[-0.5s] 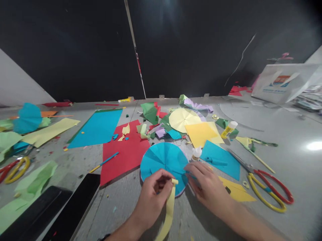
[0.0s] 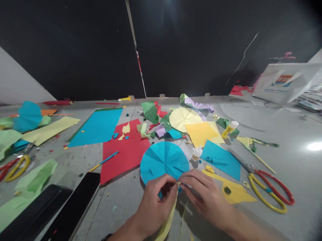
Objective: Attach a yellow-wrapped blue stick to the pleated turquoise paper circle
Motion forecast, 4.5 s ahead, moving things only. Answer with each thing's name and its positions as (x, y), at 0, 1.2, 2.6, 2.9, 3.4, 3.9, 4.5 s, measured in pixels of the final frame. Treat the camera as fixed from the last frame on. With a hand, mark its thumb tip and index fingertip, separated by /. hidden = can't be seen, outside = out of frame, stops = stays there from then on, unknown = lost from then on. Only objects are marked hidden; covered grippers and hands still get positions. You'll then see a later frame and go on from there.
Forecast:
left hand: (178, 184)/(178, 193) (177, 186)/(179, 194) (183, 193)/(179, 178) (184, 196)/(180, 179) (184, 197)/(181, 179) (183, 198)/(181, 178) (181, 196)/(181, 178)
right hand: (183, 185)/(177, 185) (184, 184)/(179, 187) (185, 192)/(178, 192) (184, 194)/(180, 195) (185, 195)/(179, 196) stops

